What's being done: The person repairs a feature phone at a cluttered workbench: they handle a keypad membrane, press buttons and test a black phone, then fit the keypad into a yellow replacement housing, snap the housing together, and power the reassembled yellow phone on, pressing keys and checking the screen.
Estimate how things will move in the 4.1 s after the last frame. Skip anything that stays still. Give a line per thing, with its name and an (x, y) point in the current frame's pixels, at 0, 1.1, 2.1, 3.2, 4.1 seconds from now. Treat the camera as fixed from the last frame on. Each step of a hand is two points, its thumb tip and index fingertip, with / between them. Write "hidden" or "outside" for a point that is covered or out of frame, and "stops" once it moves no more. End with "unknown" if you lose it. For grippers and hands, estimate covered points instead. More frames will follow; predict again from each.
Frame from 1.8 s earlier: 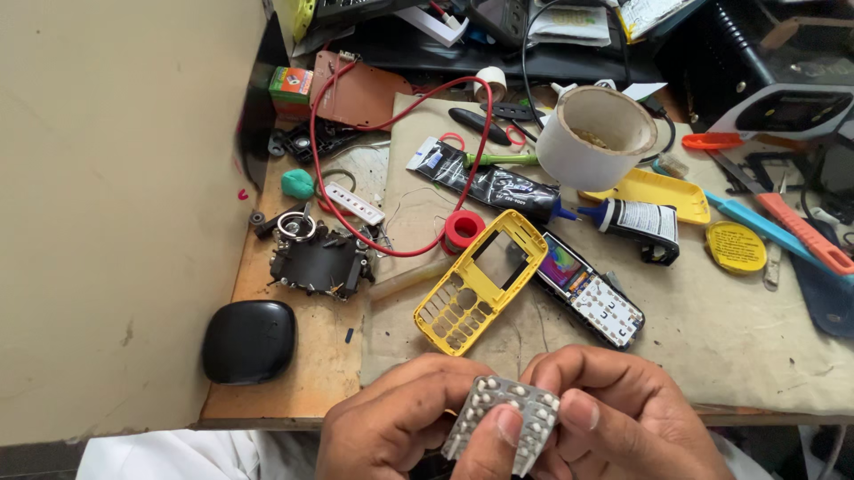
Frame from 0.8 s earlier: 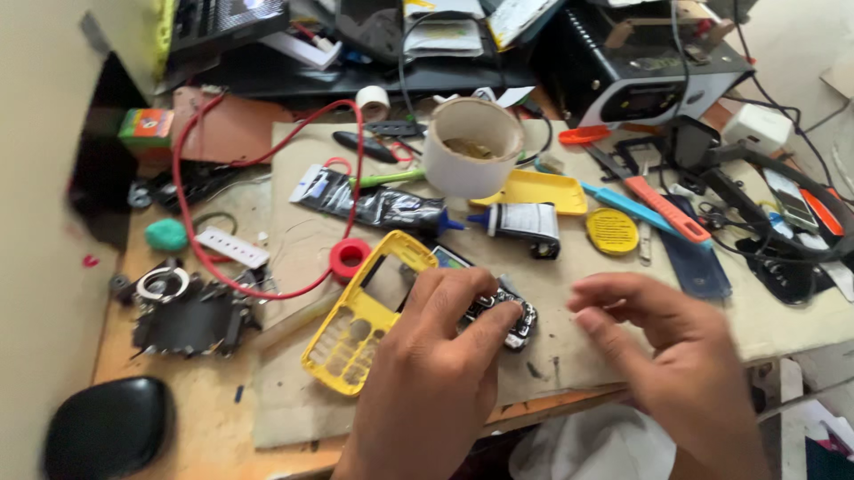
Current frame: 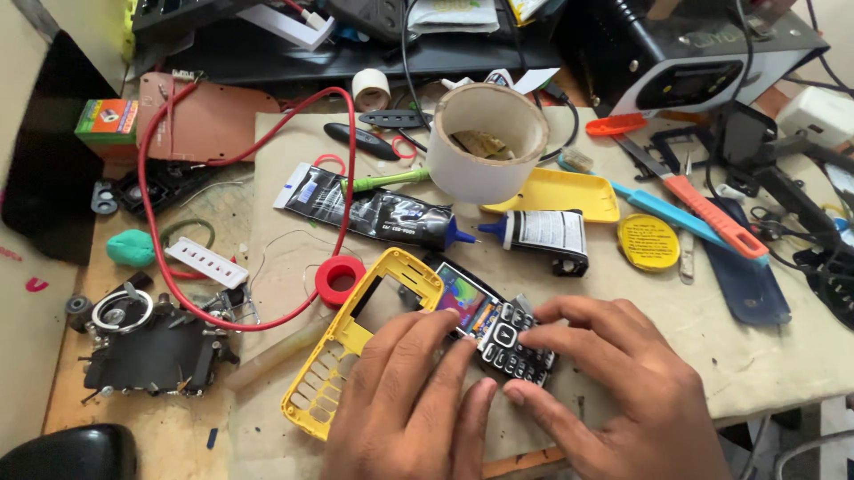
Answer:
yellow phone front housing: (355, 341) (355, 341) (355, 341) (366, 322) (271, 385)
left hand: (483, 384)/(458, 343) (496, 394)/(506, 350) (504, 417)/(517, 363) (367, 379)/(322, 304) (501, 417)/(508, 378)
right hand: (516, 391)/(529, 337) (578, 369)/(556, 339) (570, 361)/(554, 335) (567, 361)/(551, 336) (566, 367)/(547, 342)

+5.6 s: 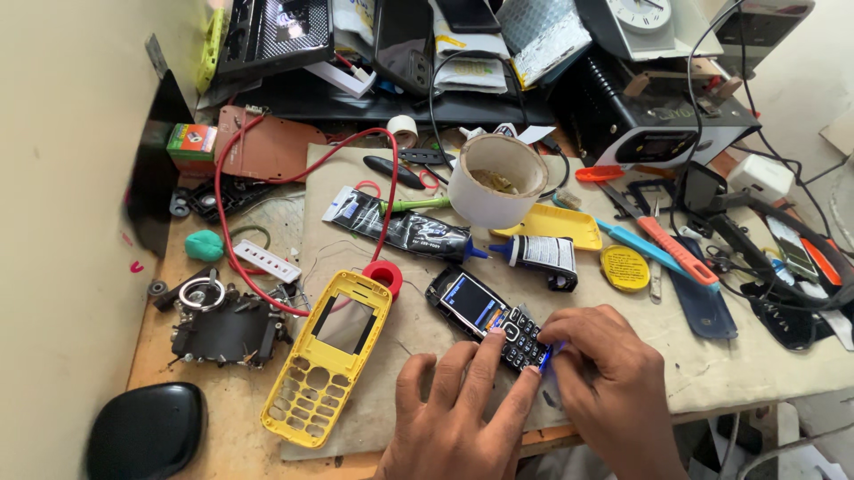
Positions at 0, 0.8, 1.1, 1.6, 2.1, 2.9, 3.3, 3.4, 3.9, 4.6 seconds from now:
right hand: (563, 347)/(550, 332) (563, 354)/(536, 320) (561, 356)/(530, 321) (562, 358)/(531, 319) (580, 341)/(564, 326) (570, 344)/(552, 331) (569, 348)/(555, 334) (568, 350)/(553, 334) (560, 361)/(525, 341) (555, 367)/(516, 348)

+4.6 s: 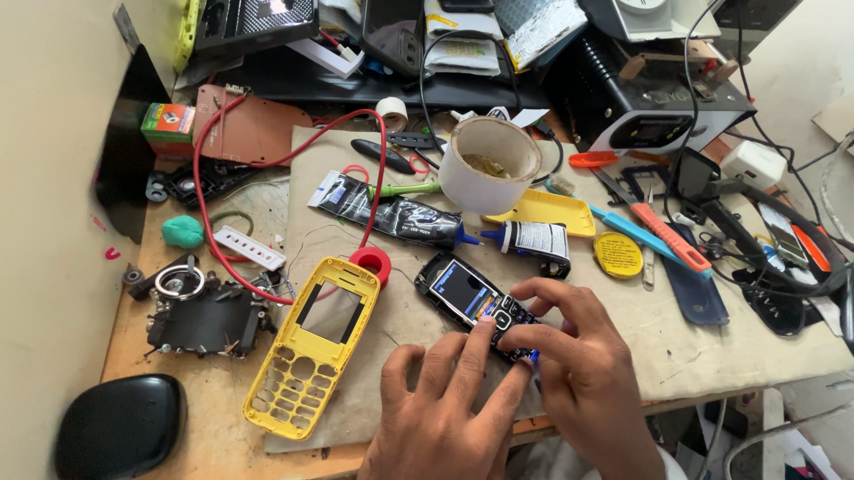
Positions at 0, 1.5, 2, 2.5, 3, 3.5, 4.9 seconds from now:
black rubber keypad membrane: (514, 329) (516, 331) (516, 331) (518, 333) (518, 332) (519, 333) (529, 343)
left hand: (505, 410)/(517, 360) (506, 416)/(518, 362) (505, 412)/(520, 360) (508, 416)/(523, 362) (505, 418)/(521, 362) (508, 420)/(524, 364) (520, 423)/(533, 371)
right hand: (548, 354)/(508, 335) (562, 329)/(537, 306) (556, 333)/(536, 311) (561, 337)/(543, 312) (563, 336)/(539, 317) (561, 336)/(539, 312) (569, 349)/(542, 315)

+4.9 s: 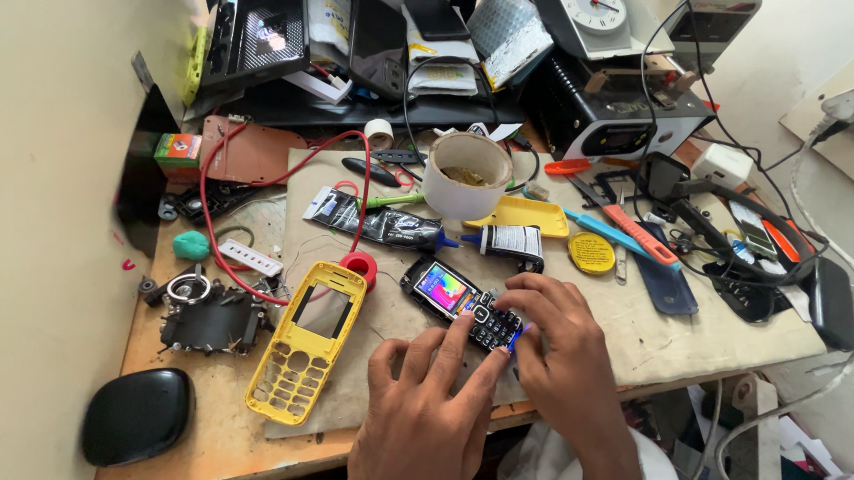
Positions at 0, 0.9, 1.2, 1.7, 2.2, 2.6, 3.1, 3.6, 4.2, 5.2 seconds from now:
right hand: (531, 331)/(505, 302) (527, 331)/(493, 299) (529, 333)/(493, 298) (527, 332)/(494, 300) (528, 333)/(494, 301) (529, 333)/(493, 300) (527, 332)/(494, 300) (532, 323)/(515, 308) (528, 325)/(513, 313) (516, 329)/(489, 291)

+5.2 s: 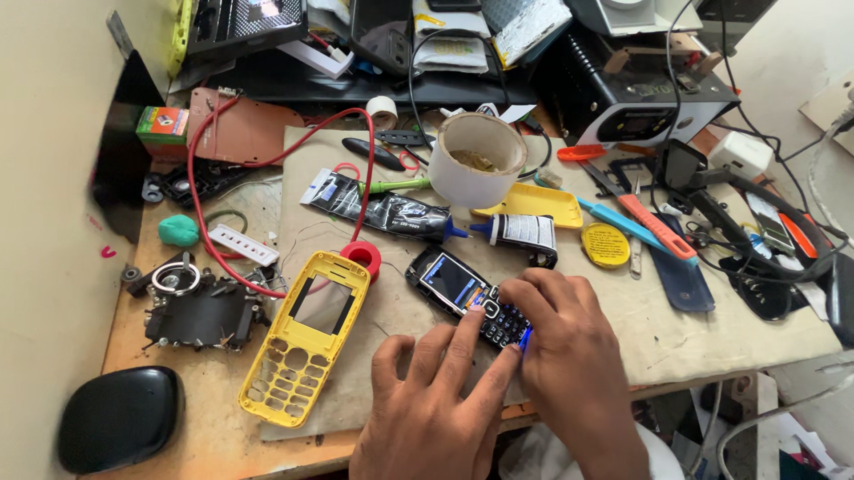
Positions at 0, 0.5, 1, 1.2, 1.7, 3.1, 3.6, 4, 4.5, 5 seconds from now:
yellow phone front housing: (306, 339) (306, 339) (306, 339) (306, 339) (306, 339) (306, 339) (306, 339) (306, 339) (306, 339) (369, 329)
left hand: (494, 403)/(504, 349) (500, 404)/(512, 350) (501, 405)/(511, 349) (498, 407)/(509, 349) (495, 404)/(506, 348) (496, 404)/(506, 347) (480, 409)/(493, 356) (380, 442)/(355, 390) (306, 446)/(207, 358) (305, 453)/(331, 393)
right hand: (533, 330)/(505, 288) (540, 331)/(511, 296) (551, 321)/(529, 293) (554, 321)/(537, 302) (547, 326)/(527, 306) (547, 322)/(531, 306) (538, 322)/(523, 308) (533, 323)/(520, 315) (533, 319)/(520, 321) (496, 419)/(483, 358)

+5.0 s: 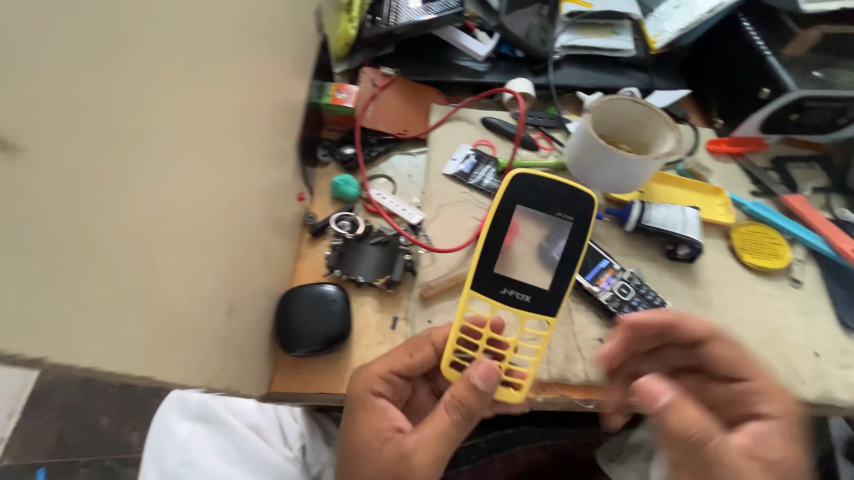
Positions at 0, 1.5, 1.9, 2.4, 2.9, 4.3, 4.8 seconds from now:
yellow phone front housing: (518, 285) (594, 456) (620, 433) (538, 408) (436, 341) (649, 262) (628, 271)
black feature phone body: (614, 280) (614, 280) (614, 280) (614, 280) (614, 280) (614, 280) (584, 272)
small red tape spool: (500, 228) (500, 228) (500, 228) (500, 228) (500, 228) (500, 228) (476, 197)
left hand: (486, 367)/(500, 327) (565, 410)/(552, 357) (580, 409)/(548, 342) (520, 388)/(519, 340) (479, 362)/(440, 287) (568, 302)/(543, 247) (545, 269)/(536, 219)
right hand: (646, 384)/(634, 327) (600, 425)/(622, 391) (595, 392)/(631, 363) (560, 388)/(573, 365) (642, 345)/(673, 295) (656, 321)/(704, 262) (643, 317)/(677, 268)

